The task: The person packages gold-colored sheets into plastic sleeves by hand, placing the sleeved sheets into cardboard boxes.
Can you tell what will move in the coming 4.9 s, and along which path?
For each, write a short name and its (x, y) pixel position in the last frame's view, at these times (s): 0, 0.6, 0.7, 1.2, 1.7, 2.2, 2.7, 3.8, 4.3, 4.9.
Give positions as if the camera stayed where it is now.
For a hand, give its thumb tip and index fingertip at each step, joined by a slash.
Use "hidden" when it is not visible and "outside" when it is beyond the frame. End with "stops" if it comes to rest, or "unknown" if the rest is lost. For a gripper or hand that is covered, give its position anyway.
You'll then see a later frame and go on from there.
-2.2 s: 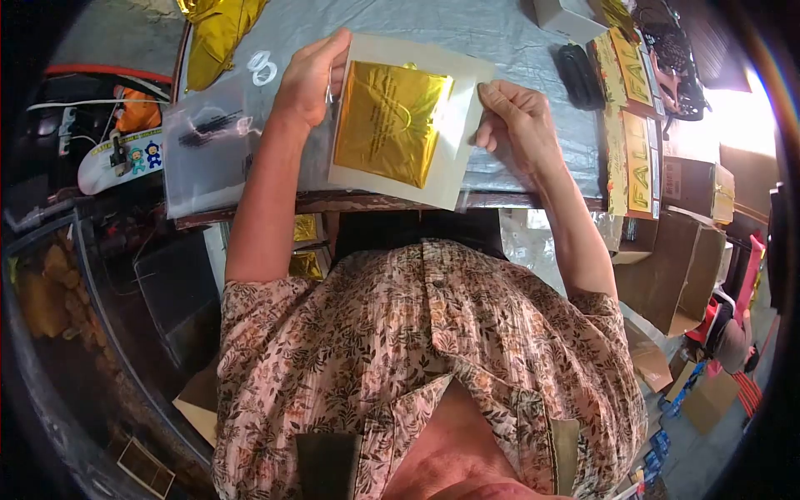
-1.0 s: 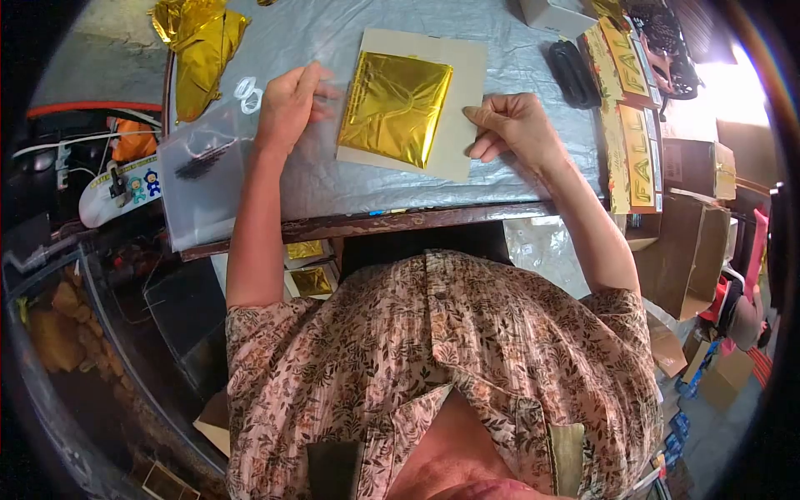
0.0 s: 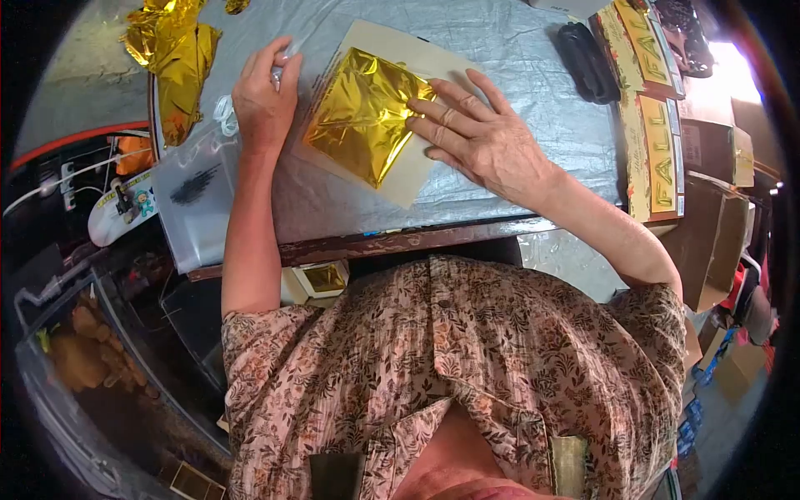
gold foil sheet with backing card in clear sleeve: (372, 115) (391, 116) (391, 114) (394, 110) (394, 105) hidden hidden (398, 103) (394, 109) (389, 114)
thin translucent plastic straw: hidden hidden hidden (443, 61) (442, 56) (438, 63) (445, 54) (429, 60) (439, 37) (451, 114)
left hand: (297, 60)/(289, 42) (409, 124)/(373, 59) (409, 123)/(372, 59) (416, 124)/(377, 58) (418, 127)/(386, 58) unknown
right hand: (435, 154)/(415, 119) (441, 80)/(427, 57) (439, 77)/(428, 56) (470, 65)/(462, 53) (488, 73)/(466, 46) (472, 64)/(458, 48) (497, 72)/(478, 48) (452, 56)/(437, 51) (471, 36)/(465, 21) (466, 121)/(454, 107)

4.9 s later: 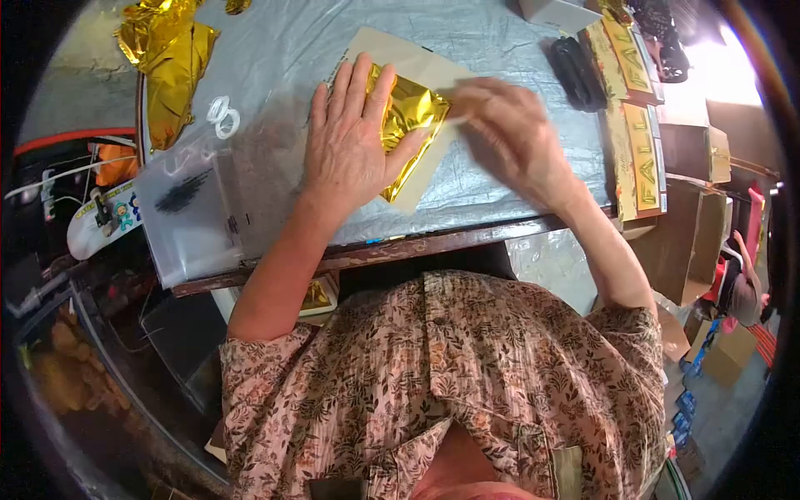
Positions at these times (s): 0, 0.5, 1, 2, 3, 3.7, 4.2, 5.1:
gold foil sheet with backing card in clear sleeve: (392, 120) (388, 123) (384, 125) (385, 123) (389, 116) (378, 98) (350, 150) (355, 157)
right hand: (471, 127)/(461, 113) (475, 98)/(464, 84) (444, 96)/(445, 82) (445, 111)/(433, 96) (457, 114)/(451, 117) (448, 121)/(447, 137) (433, 183)/(427, 195) (428, 156)/(446, 159)

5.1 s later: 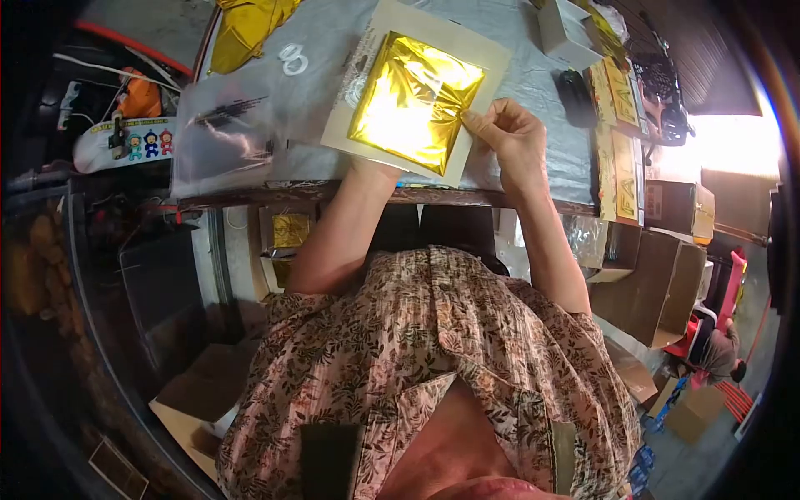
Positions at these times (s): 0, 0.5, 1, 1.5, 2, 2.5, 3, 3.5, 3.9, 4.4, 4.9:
gold foil sheet with backing card in clear sleeve: (418, 100) (407, 93) (415, 96) (411, 83) (414, 89) (412, 85) (409, 104) (399, 103) (415, 85) (415, 84) (404, 79)
left hand: (368, 76)/(407, 51) (375, 70)/(426, 55) (355, 75)/(403, 49) (384, 80)/(437, 69) (379, 65)/(411, 50) (380, 65)/(424, 51) (400, 54)/(438, 37) (412, 68)/(438, 71) (356, 75)/(413, 53) (366, 80)/(418, 61) (431, 94)/(458, 98)
right hand: (467, 115)/(478, 120) (458, 117)/(466, 129) (466, 115)/(474, 123) (460, 108)/(465, 117) (462, 110)/(467, 120) (468, 116)/(471, 110) (462, 126)/(464, 118) (458, 129)/(466, 126) (471, 109)/(478, 113) (472, 108)/(483, 113) (456, 111)/(468, 109)

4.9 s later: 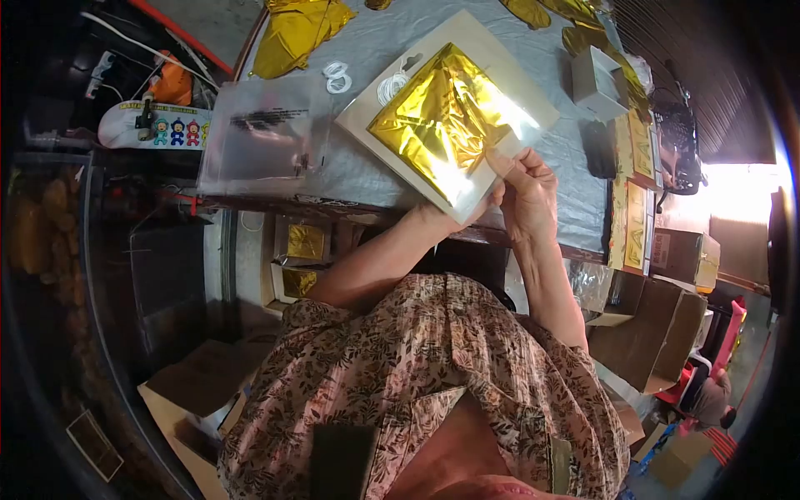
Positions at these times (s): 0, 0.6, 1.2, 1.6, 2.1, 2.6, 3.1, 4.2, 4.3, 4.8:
gold foil sheet with backing card in clear sleeve: (449, 119) (493, 143) (496, 155) (478, 172) (471, 165) (471, 185) (457, 192) (461, 186) (463, 187) (511, 193)
left hand: (471, 137)/(496, 144) (432, 150)/(439, 98) (433, 124)/(474, 138) (452, 116)/(466, 118) (439, 123)/(450, 114) (431, 141)/(444, 130) (425, 144)/(445, 140) (425, 132)/(445, 131) (431, 136)/(452, 137) (552, 187)/(526, 166)
right hand: (493, 157)/(504, 156) (549, 171)/(550, 162) (518, 207)/(513, 186) (504, 209)/(503, 199) (512, 203)/(504, 189) (544, 157)/(519, 150) (518, 191)/(511, 150) (520, 168)/(514, 168) (521, 169)/(514, 167) (532, 156)/(528, 157)

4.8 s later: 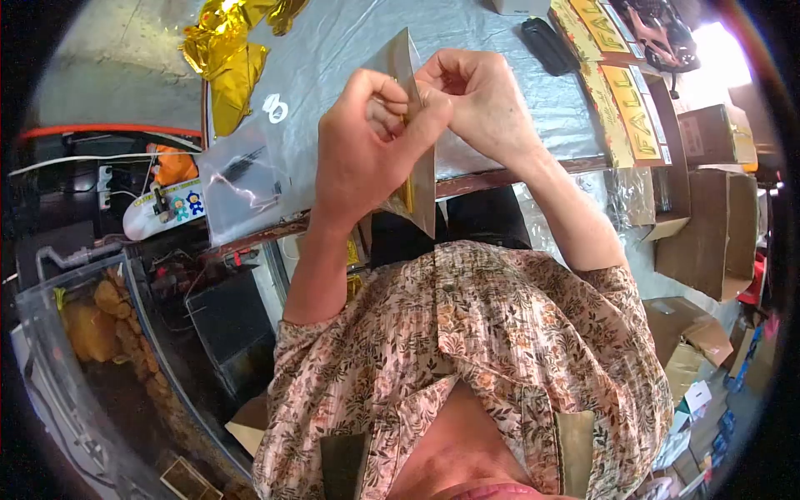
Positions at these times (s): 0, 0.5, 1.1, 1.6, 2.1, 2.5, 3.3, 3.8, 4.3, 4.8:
gold foil sheet with backing card in clear sleeve: (412, 137) (400, 132) (387, 120) (370, 71) (379, 61) (369, 54) (373, 79) (370, 96) (375, 102) (377, 101)
left hand: (440, 110)/(405, 105) (379, 94)/(372, 100) (373, 76)/(361, 79) (364, 86)/(342, 71) (359, 71)/(347, 64) (359, 55)/(343, 45) (380, 69)/(365, 72) (381, 64)/(382, 36) (383, 71)/(388, 44) (383, 71)/(388, 46)
right hand: (425, 89)/(423, 93) (408, 81)/(404, 85) (392, 74)/(408, 81) (372, 60)/(387, 71) (391, 62)/(401, 71) (387, 61)/(394, 75) (414, 78)/(392, 64) (418, 77)/(409, 74) (437, 107)/(433, 101) (450, 96)/(438, 90)

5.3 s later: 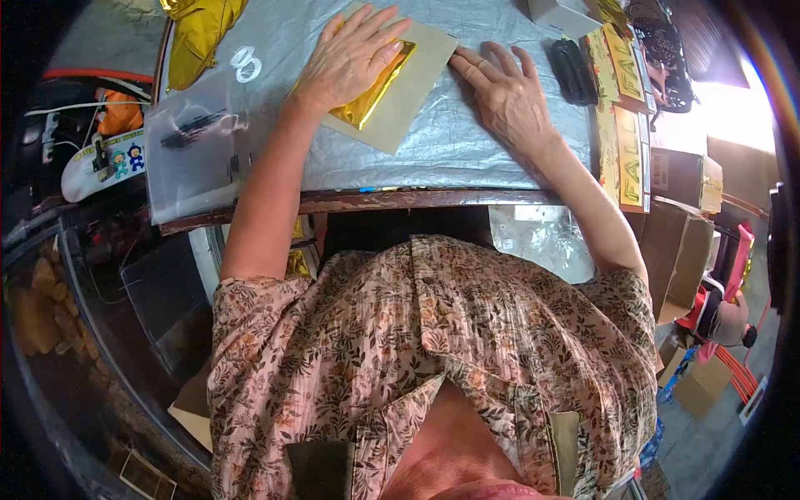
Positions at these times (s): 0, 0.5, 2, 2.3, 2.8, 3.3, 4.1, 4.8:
gold foil sheet with backing card in clear sleeve: (378, 80) (377, 83) (376, 79) (376, 78) (381, 89) (401, 92) (394, 83) (396, 110)
left hand: (397, 49)/(409, 20) (394, 45)/(400, 21) (391, 42)/(398, 18) (394, 42)/(396, 13) (400, 26)/(385, 17) (323, 17)/(304, 0) (339, 57)/(358, 48) (334, 80)/(362, 62)
right hand: (476, 86)/(454, 57) (465, 106)/(437, 89) (448, 167)/(419, 155) (471, 164)/(441, 150) (488, 94)/(503, 64) (483, 68)/(472, 70) (515, 70)/(499, 65) (503, 103)/(493, 96)

